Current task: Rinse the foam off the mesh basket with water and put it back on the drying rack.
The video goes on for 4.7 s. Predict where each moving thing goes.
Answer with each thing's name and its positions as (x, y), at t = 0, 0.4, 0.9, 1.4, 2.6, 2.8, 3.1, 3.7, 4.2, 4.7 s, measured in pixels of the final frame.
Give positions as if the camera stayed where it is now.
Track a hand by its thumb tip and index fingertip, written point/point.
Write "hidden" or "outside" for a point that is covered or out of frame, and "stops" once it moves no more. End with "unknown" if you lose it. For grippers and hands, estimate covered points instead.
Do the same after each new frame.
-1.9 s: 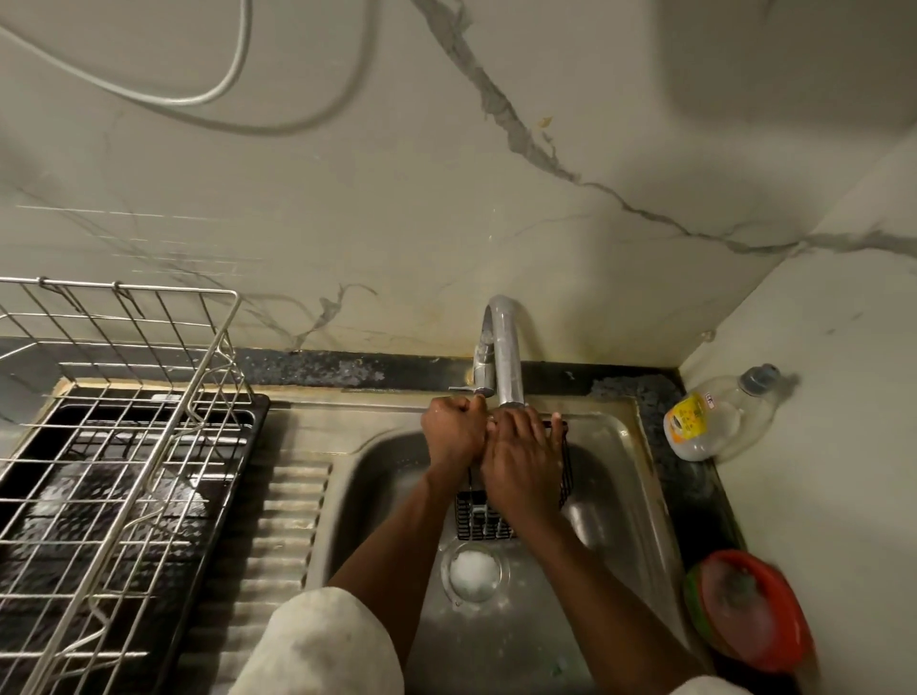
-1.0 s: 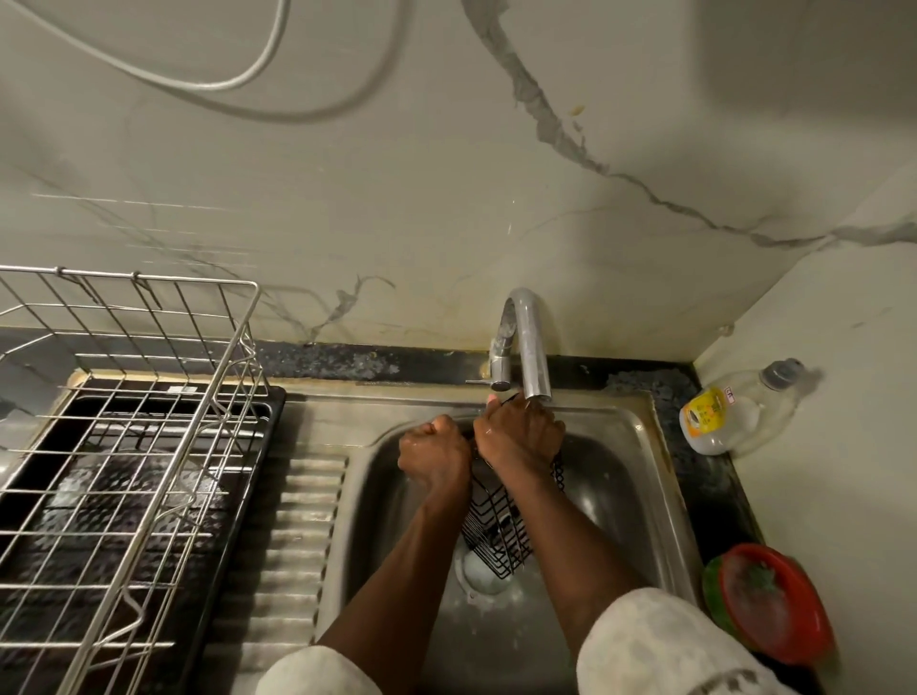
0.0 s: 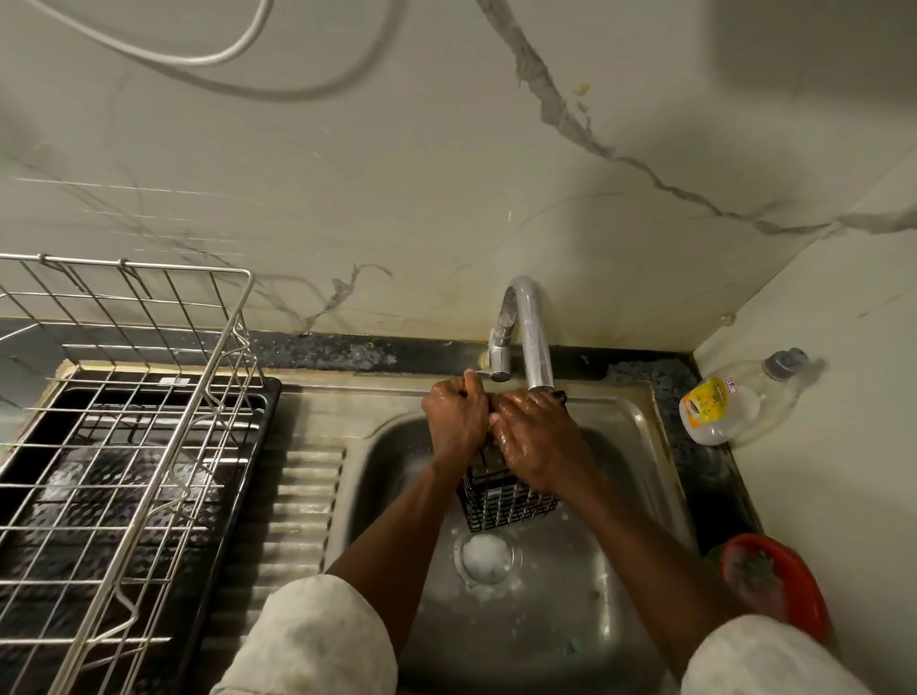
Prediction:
left hand: (473, 375)/(483, 410) (468, 383)/(486, 403) (541, 412)/(528, 413) (543, 435)/(536, 408) (512, 411)/(525, 399) (508, 422)/(515, 419) (509, 434)/(507, 440) (526, 419)/(507, 403) (490, 371)/(486, 418) (508, 412)/(519, 415)
right hand: (504, 413)/(502, 404) (540, 377)/(554, 399) (545, 381)/(549, 408) (564, 367)/(550, 411) (558, 362)/(543, 403) (549, 373)/(543, 401) (543, 375)/(544, 397) (542, 378)/(527, 404) (532, 371)/(514, 391) (540, 385)/(521, 389)

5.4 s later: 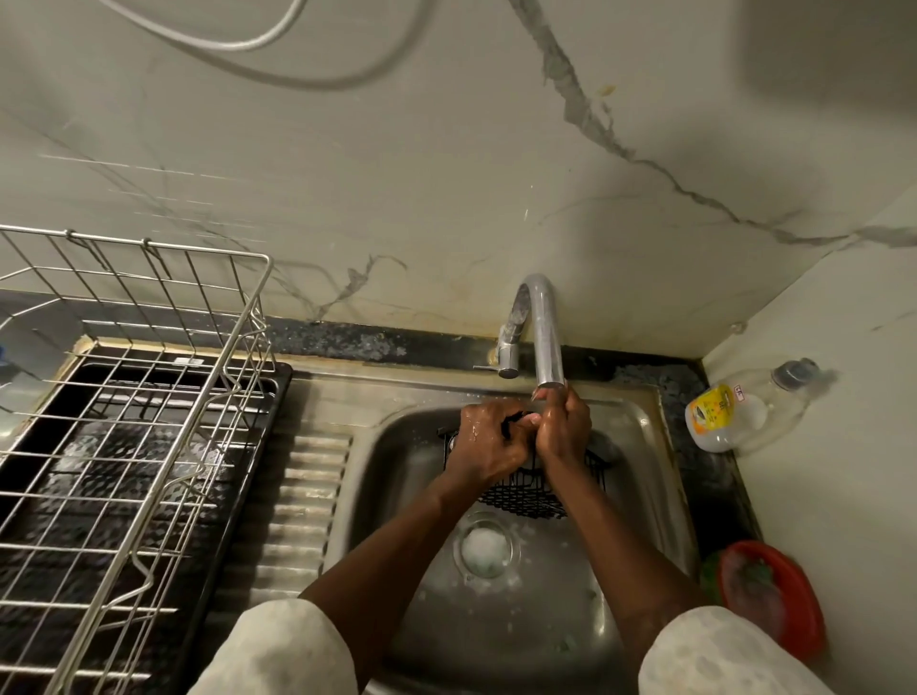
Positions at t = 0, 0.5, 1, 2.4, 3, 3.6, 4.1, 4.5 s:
black wire mesh basket: (524, 464) (516, 468) (506, 458) (504, 462) (505, 464) (494, 469) (498, 469) (501, 465)
left hand: (531, 413)/(535, 425) (499, 386)/(503, 422) (478, 369)/(484, 411) (457, 385)/(467, 420) (458, 388)/(470, 426) (451, 397)/(465, 427) (455, 397)/(458, 428) (468, 407)/(468, 444)
right hand: (558, 389)/(535, 398) (513, 383)/(494, 398) (516, 388)/(504, 426) (491, 408)/(534, 422) (505, 401)/(548, 419) (517, 408)/(544, 415) (562, 416)/(557, 456) (533, 421)/(539, 442)

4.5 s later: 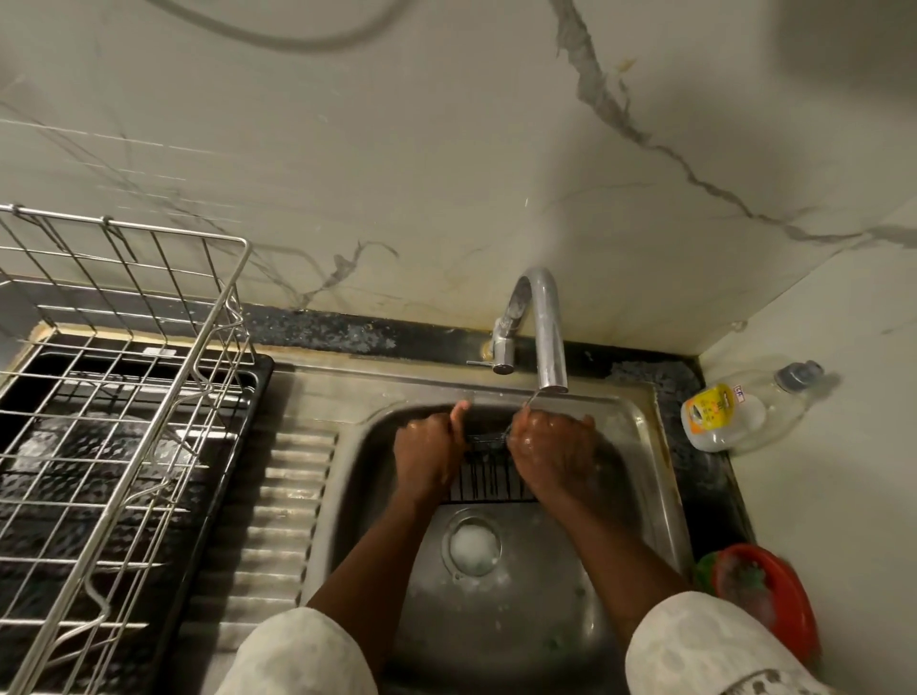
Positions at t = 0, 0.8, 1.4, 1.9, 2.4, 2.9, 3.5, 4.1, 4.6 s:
black wire mesh basket: (494, 464) (492, 454) (505, 454) (510, 457) (529, 468) (524, 469) (497, 473) (504, 474) (509, 469)
left hand: (461, 403)/(460, 442) (481, 372)/(499, 402) (452, 357)/(472, 388) (459, 374)/(479, 393) (517, 412)/(529, 411) (500, 382)/(507, 422) (463, 374)/(454, 419) (458, 381)/(470, 426) (478, 370)/(488, 411)
right hand: (529, 419)/(534, 440) (520, 362)/(531, 401) (490, 425)/(507, 387) (474, 392)/(483, 407) (548, 392)/(551, 392) (507, 375)/(506, 390) (526, 378)/(530, 401) (474, 400)/(472, 401) (526, 388)/(525, 398)

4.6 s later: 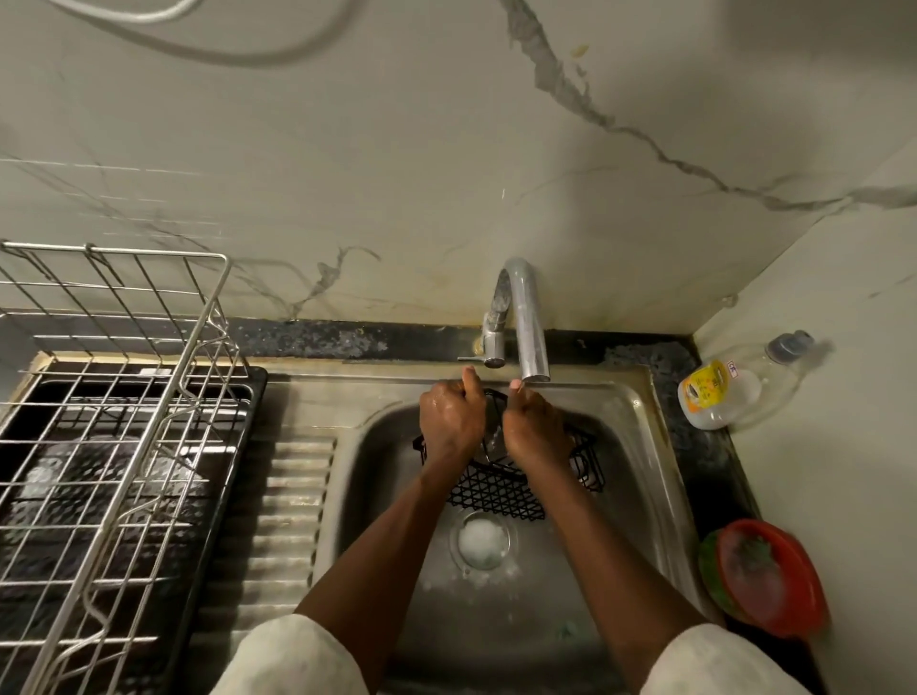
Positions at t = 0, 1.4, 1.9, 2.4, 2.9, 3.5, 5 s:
black wire mesh basket: (506, 461) (483, 458) (490, 455) (517, 459) (535, 451) (542, 457) (496, 472)
left hand: (468, 366)/(480, 405) (425, 390)/(430, 431) (452, 365)/(467, 402) (507, 394)/(494, 368) (550, 394)/(542, 379) (540, 415)/(536, 385) (417, 413)/(413, 449)
right hand: (518, 380)/(519, 390) (527, 406)/(565, 414) (468, 363)/(478, 393) (497, 373)/(512, 374) (552, 372)/(546, 387) (539, 369)/(534, 387) (468, 398)/(504, 405)

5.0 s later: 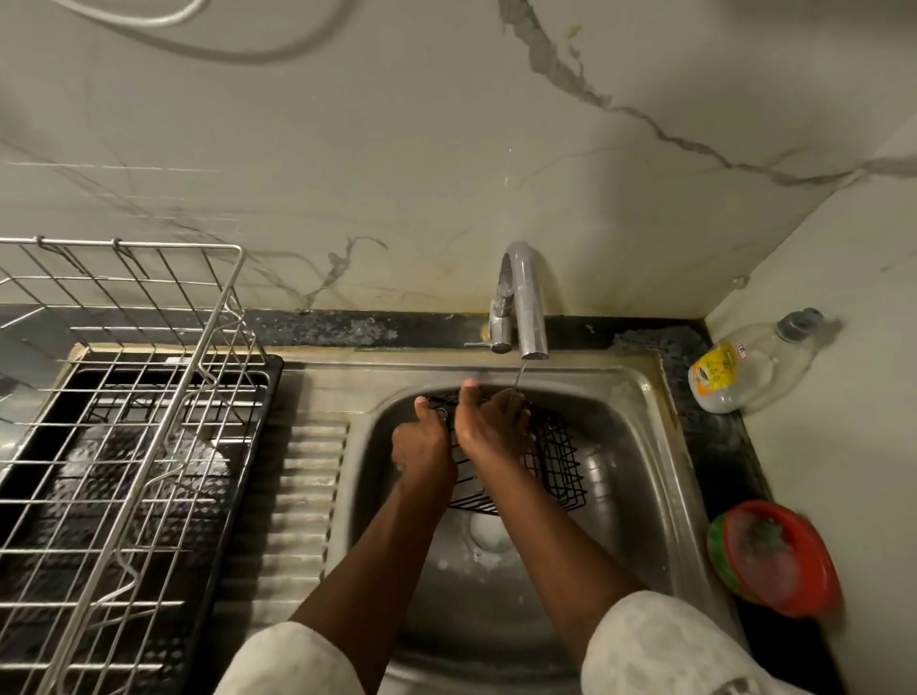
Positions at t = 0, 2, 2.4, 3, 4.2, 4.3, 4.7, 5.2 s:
black wire mesh basket: (504, 456) hidden (490, 435) (494, 439) (477, 460) (475, 458) (478, 462) (468, 463)
right hand: (475, 382)/(512, 390) (509, 398)/(529, 421) (457, 370)/(464, 386) (520, 370)/(514, 421) (491, 411)/(526, 426) (511, 409)/(544, 432) (478, 404)/(512, 419) (519, 404)/(541, 426)

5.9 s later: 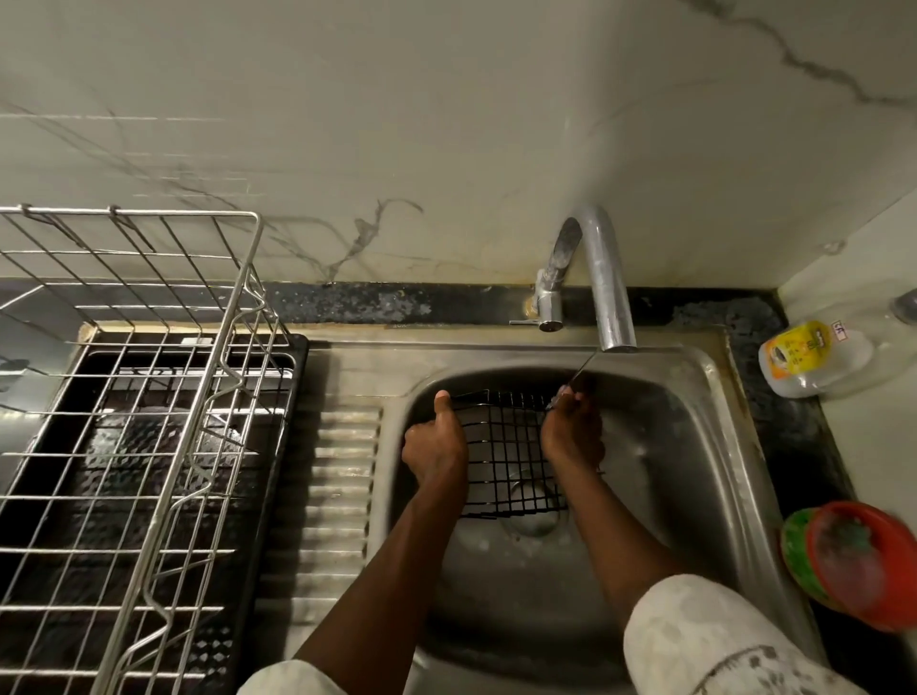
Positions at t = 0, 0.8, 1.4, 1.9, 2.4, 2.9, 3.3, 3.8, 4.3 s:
black wire mesh basket: (516, 453) (526, 451) (518, 436) (516, 433) (529, 438) (521, 413) (523, 416) (558, 454) (536, 459)
left hand: (442, 395)/(445, 425) (444, 382)/(445, 419) (469, 342)/(470, 399) (478, 348)/(465, 403) (453, 378)/(484, 398) (430, 448)/(454, 421) (433, 443)/(448, 420) (461, 456)/(481, 447) (440, 431)/(465, 456)
right hand: (564, 387)/(579, 397) (502, 380)/(533, 376) (538, 352)/(523, 392) (551, 350)/(530, 385) (546, 322)/(520, 360) (547, 346)/(531, 387) (539, 336)/(527, 357) (556, 394)/(549, 396) (555, 395)/(535, 388)

